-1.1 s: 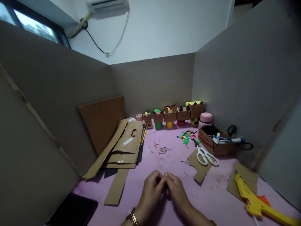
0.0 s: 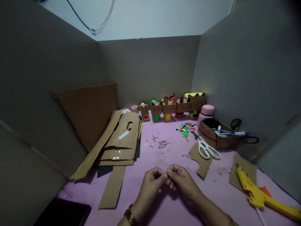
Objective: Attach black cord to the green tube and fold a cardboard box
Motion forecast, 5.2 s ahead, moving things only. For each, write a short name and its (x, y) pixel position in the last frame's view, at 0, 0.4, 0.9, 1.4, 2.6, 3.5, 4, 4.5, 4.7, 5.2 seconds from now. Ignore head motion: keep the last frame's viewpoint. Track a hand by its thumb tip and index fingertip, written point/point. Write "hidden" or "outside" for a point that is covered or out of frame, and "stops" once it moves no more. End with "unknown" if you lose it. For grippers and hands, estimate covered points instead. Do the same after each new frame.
white-handled scissors: (205, 147) (205, 147) (203, 144) (201, 140) (231, 119) (223, 137) stops
small cardboard piece with curved notch: (201, 161) (201, 161) (201, 161) (201, 161) (201, 161) (201, 154) (189, 151) stops
long wide cardboard strip: (98, 147) (98, 147) (98, 147) (98, 147) (98, 147) (98, 147) (98, 147) (98, 147) (92, 148) (92, 142)
left hand: (170, 174)/(168, 182) (169, 174)/(168, 182) (173, 177)/(172, 186) (172, 177)/(170, 185) (172, 175)/(171, 182) (172, 177)/(172, 185) (170, 183)/(173, 189) (122, 163)/(124, 155) (104, 162)/(99, 153) (68, 164)/(75, 156)
right hand: (167, 170)/(169, 177) (179, 158)/(179, 161) (204, 152)/(204, 148) (202, 148)/(200, 149) (236, 120)/(233, 123) (203, 177)/(198, 169) (207, 171)/(199, 170) (166, 187)/(160, 185) (166, 186)/(162, 187) (166, 185)/(161, 188)

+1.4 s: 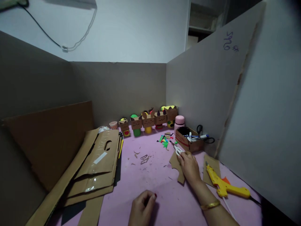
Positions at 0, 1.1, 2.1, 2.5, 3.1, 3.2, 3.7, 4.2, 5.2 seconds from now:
white-handled scissors: (178, 149) (195, 127) (193, 141) stops
small cardboard piece with curved notch: (176, 163) (176, 163) (178, 163) (169, 162) stops
long wide cardboard strip: (68, 173) (68, 173) (68, 173) (68, 173) (68, 173) (56, 186) (56, 178) (43, 192) (76, 194)
large dark brown cardboard panel: (52, 138) (52, 138) (52, 138) (52, 138) (52, 138) (52, 138) (52, 138) (52, 138) (56, 147)
left hand: (155, 194)/(154, 205) (154, 192)/(154, 201) (154, 195)/(156, 203) (153, 202)/(157, 208) (98, 195)/(100, 183) (72, 202)/(65, 190) (9, 223)/(25, 206) outside/(6, 209) (29, 150)/(37, 131)
right hand: (179, 156)/(178, 157) (197, 128)/(197, 130) (183, 185)/(178, 178) (186, 178)/(180, 180) (151, 209)/(144, 209) (150, 207)/(146, 210) (150, 206)/(146, 212) (149, 207)/(146, 213) (149, 207)/(147, 209)

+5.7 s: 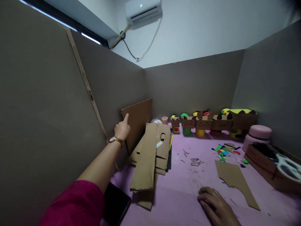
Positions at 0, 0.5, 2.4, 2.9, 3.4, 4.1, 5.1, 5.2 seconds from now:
long wide cardboard strip: (146, 157) (146, 157) (204, 195) (188, 198) (191, 207) (201, 211) (202, 199) (202, 199)
folded cardboard with handle cutouts and white label: (161, 148) (161, 148) (161, 148) (161, 148) (161, 148) (161, 148) (156, 144) (156, 144)
right hand: (202, 202)/(197, 202) (202, 201)/(198, 203) (256, 176)/(250, 169) (254, 177)/(249, 174) (233, 181)/(231, 176) (227, 186)/(223, 182) (219, 188)/(212, 184) (219, 187)/(211, 184)

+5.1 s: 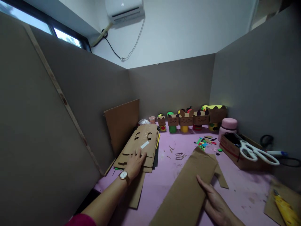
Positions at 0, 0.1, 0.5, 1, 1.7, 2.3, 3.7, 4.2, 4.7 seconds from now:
long wide cardboard strip: (184, 190) (184, 190) (184, 191) (184, 193) (184, 195) (183, 195) (182, 194) (183, 192) (175, 182)
folded cardboard with handle cutouts and white label: (141, 144) (141, 144) (138, 134) (137, 135) (137, 138) (138, 146) stops
left hand: (136, 162)/(147, 153) (136, 160)/(145, 153) (125, 155)/(132, 142) (123, 155)/(129, 144) (122, 159)/(128, 147) (129, 168)/(142, 157) (134, 162)/(137, 156) (147, 158)/(151, 151) (159, 195)/(165, 176)

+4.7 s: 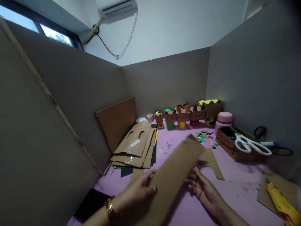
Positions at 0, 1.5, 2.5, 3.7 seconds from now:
folded cardboard with handle cutouts and white label: (134, 144) (132, 125) (124, 128) (139, 144)
cardboard sheet with round hole: (150, 154) (150, 154) (144, 152) (177, 173)
left hand: (156, 191)/(161, 173) (133, 137)/(134, 133) (131, 137)/(131, 133) (138, 145)/(139, 138)
right hand: (194, 169)/(190, 168) (169, 167)/(167, 169) (160, 159)/(160, 158) (206, 183)/(204, 182)

